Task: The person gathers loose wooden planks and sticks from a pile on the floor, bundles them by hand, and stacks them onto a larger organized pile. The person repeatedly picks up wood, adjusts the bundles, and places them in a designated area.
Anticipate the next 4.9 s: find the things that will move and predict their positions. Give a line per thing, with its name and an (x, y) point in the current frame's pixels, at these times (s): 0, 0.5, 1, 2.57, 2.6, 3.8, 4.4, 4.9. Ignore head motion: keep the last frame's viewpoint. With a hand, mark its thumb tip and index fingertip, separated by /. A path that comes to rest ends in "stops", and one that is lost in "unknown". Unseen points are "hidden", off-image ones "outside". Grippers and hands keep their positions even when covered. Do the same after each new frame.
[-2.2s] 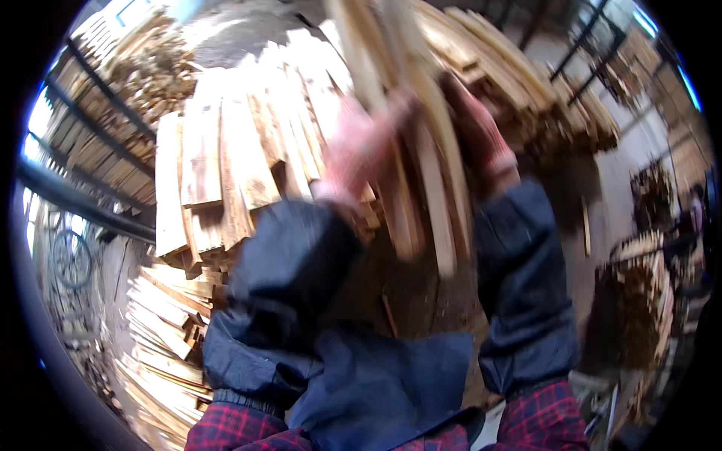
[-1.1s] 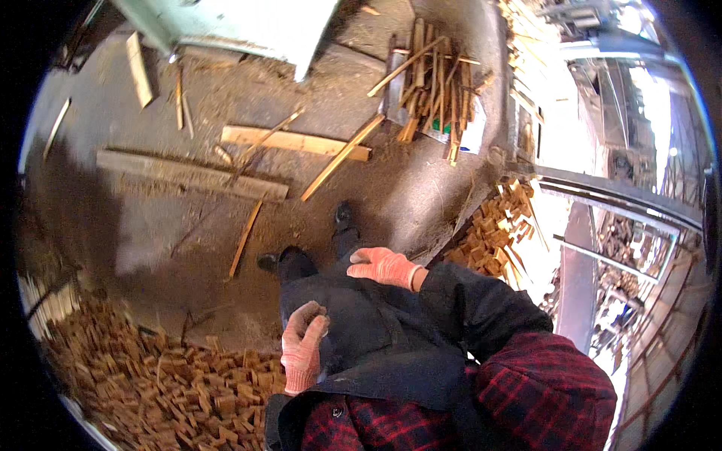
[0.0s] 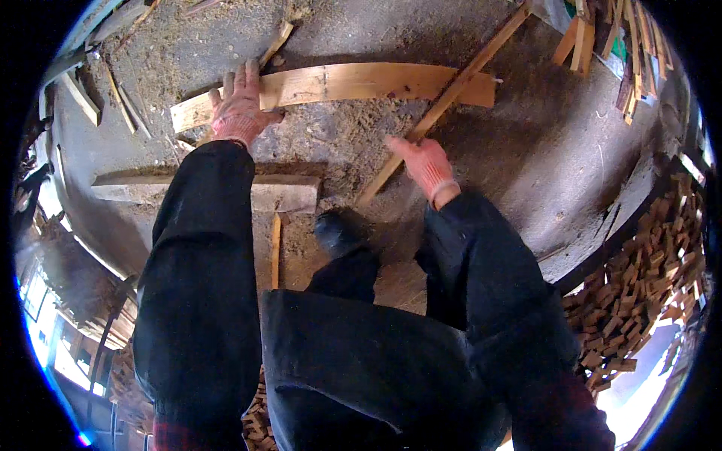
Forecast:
wide light wooden plank: (333, 82) (219, 404) hidden hidden hidden hidden hidden hidden
long thin wooden stick: (442, 104) (595, 228) (635, 383) hidden hidden hidden hidden hidden
left hand: (273, 118)/(251, 71) (273, 336)/(254, 301) outside unknown
right hand: (394, 139)/(409, 149) (569, 254)/(543, 248) unknown

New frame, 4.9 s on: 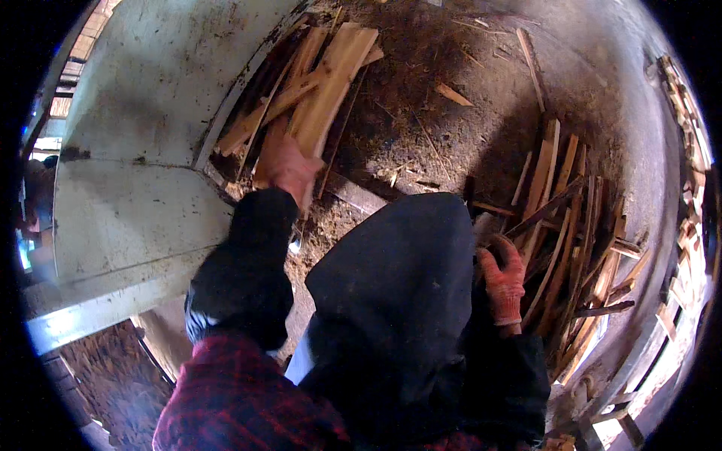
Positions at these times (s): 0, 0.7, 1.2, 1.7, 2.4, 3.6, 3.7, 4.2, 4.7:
bundle of wide flat planks: (327, 101) (542, 168) (538, 163) (501, 141) (497, 137) (544, 124) (554, 99) (468, 121) (493, 93)
left hand: (322, 163)/(298, 144) (323, 115)/(299, 74) (319, 103)/(319, 95) (495, 199)/(481, 175) (314, 131)/(273, 121) (426, 109)/(416, 78) (452, 94)/(442, 55) (438, 146)/(424, 126) (437, 156)/(428, 109)
right hand: (480, 254)/(492, 238) (509, 219)/(511, 204) (500, 211)/(492, 202) (488, 179)/(481, 175) (468, 182)/(495, 185) (486, 173)/(514, 135) (512, 158)/(545, 104) (465, 162)/(458, 158) (487, 169)/(483, 143)

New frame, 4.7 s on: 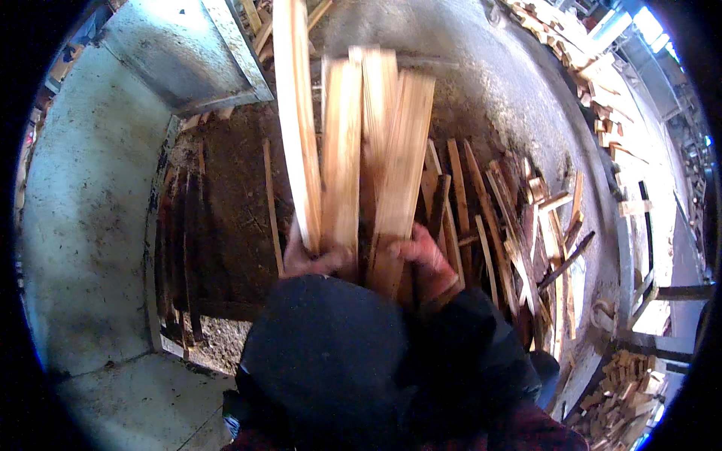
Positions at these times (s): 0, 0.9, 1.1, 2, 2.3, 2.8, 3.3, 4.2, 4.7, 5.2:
bundle of wide flat planks: (361, 180) (465, 124) (643, 190) hidden hidden hidden hidden hidden hidden hidden
bunch of thin bark-edged sticks: (272, 205) (272, 205) (272, 205) (272, 205) (272, 205) (266, 227) (199, 252) (202, 253) (202, 238) (201, 236)
left hand: (345, 258)/(316, 216) (391, 154)/(381, 129) (602, 219)/(578, 168) (642, 381)/(643, 353) (387, 321)/(344, 305) (269, 259)/(255, 256) (199, 257)/(182, 253) (193, 274)/(181, 263) (191, 263)/(178, 252) (194, 260)/(180, 253)
right hand: (391, 249)/(378, 220) (478, 297)/(484, 179) (590, 313)/(614, 236) unknown

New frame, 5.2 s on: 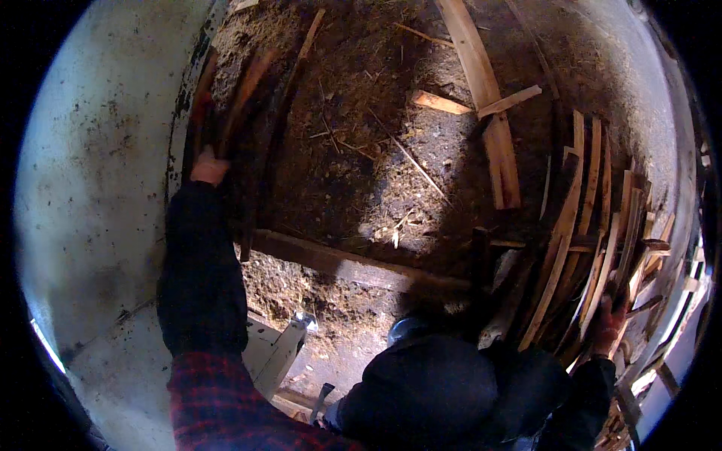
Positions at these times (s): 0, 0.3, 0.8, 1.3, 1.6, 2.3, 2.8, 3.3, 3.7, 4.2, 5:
bunch of thin bark-edged sticks: (243, 130) (257, 129) (287, 120) (293, 117) (301, 113) (575, 204) (651, 252) (651, 252) (651, 252) (651, 252) hidden
flat wooden slat: (489, 99) (489, 99) (489, 99) (489, 99) (489, 99) (489, 99) (489, 99) (485, 100) (286, 153) (286, 217) hidden
flat wooden slat: hidden hidden hidden hidden hidden hidden (466, 383) (466, 383) (346, 182) (356, 280) hidden
left hand: (229, 159)/(213, 150) (246, 120)/(226, 113) (286, 165)/(253, 129) (287, 162)/(260, 125) (274, 158)/(262, 131) (620, 209)/(620, 198) (620, 278)/(632, 234) (501, 144)/(467, 126) (304, 236)/(257, 206) (314, 228)/(295, 207) unknown
right hand: (608, 298)/(621, 280) (607, 295)/(619, 279) (604, 297)/(621, 282) (604, 296)/(620, 279) (607, 294)/(622, 279) (614, 292)/(633, 264) (615, 306)/(646, 286) (616, 299)/(635, 276) (607, 299)/(634, 282) (592, 303)/(622, 283) unknown

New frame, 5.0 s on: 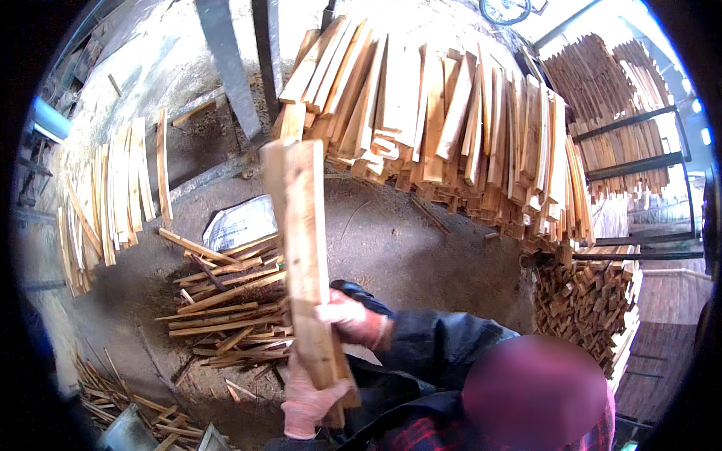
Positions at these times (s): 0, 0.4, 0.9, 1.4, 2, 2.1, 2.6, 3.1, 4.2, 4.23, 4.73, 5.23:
bundle of narrow wooden planks: (167, 423) (167, 423) (167, 423) (167, 423) (167, 423) (167, 423) (167, 423) (165, 414) (122, 398) (120, 398) (134, 383) (139, 380)
left hand: (345, 383)/(303, 344) (419, 343)/(392, 308) (213, 420)/(218, 410) outside/(182, 447) (139, 413)/(151, 410) (137, 405)/(150, 407) (179, 429)/(190, 435) (167, 416)/(177, 420) (122, 404)/(127, 396) (119, 404)/(125, 396) (120, 394)/(123, 385) (126, 397)/(123, 383)
right hand: (314, 311)/(295, 299) (458, 96)/(446, 97) (201, 385)/(205, 372) (141, 437)/(144, 428) (118, 387)/(125, 383) (120, 380)/(126, 376) (162, 397)/(165, 391) (160, 411)/(171, 407) (110, 399)/(121, 394) (107, 399)/(119, 394) (116, 381)/(125, 377) (117, 380)/(128, 383)

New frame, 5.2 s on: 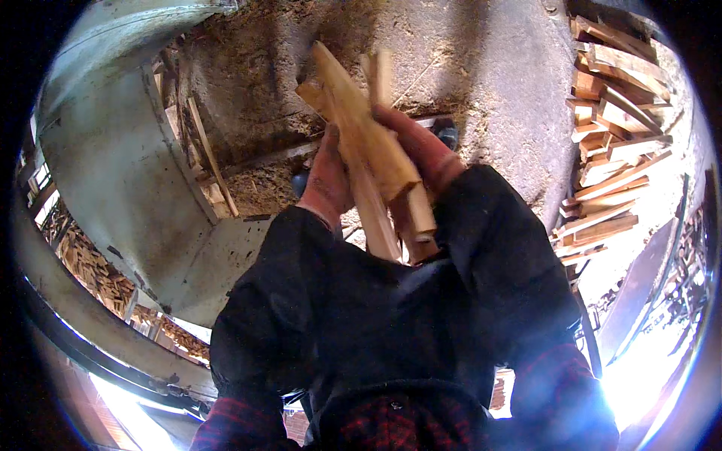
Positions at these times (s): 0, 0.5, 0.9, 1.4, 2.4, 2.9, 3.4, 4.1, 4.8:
bundle of narrow wooden planks: (372, 158) (352, 166) (357, 188) (366, 187) (668, 132) (644, 96) (644, 96) hidden hidden
left hand: (316, 126)/(361, 120) (309, 149)/(343, 151) (327, 180)/(358, 181) (361, 193)/(386, 195) unknown
right hand: (374, 112)/(359, 124) (353, 146)/(351, 144) (345, 195)/(361, 172) (386, 189)/(375, 177) unknown

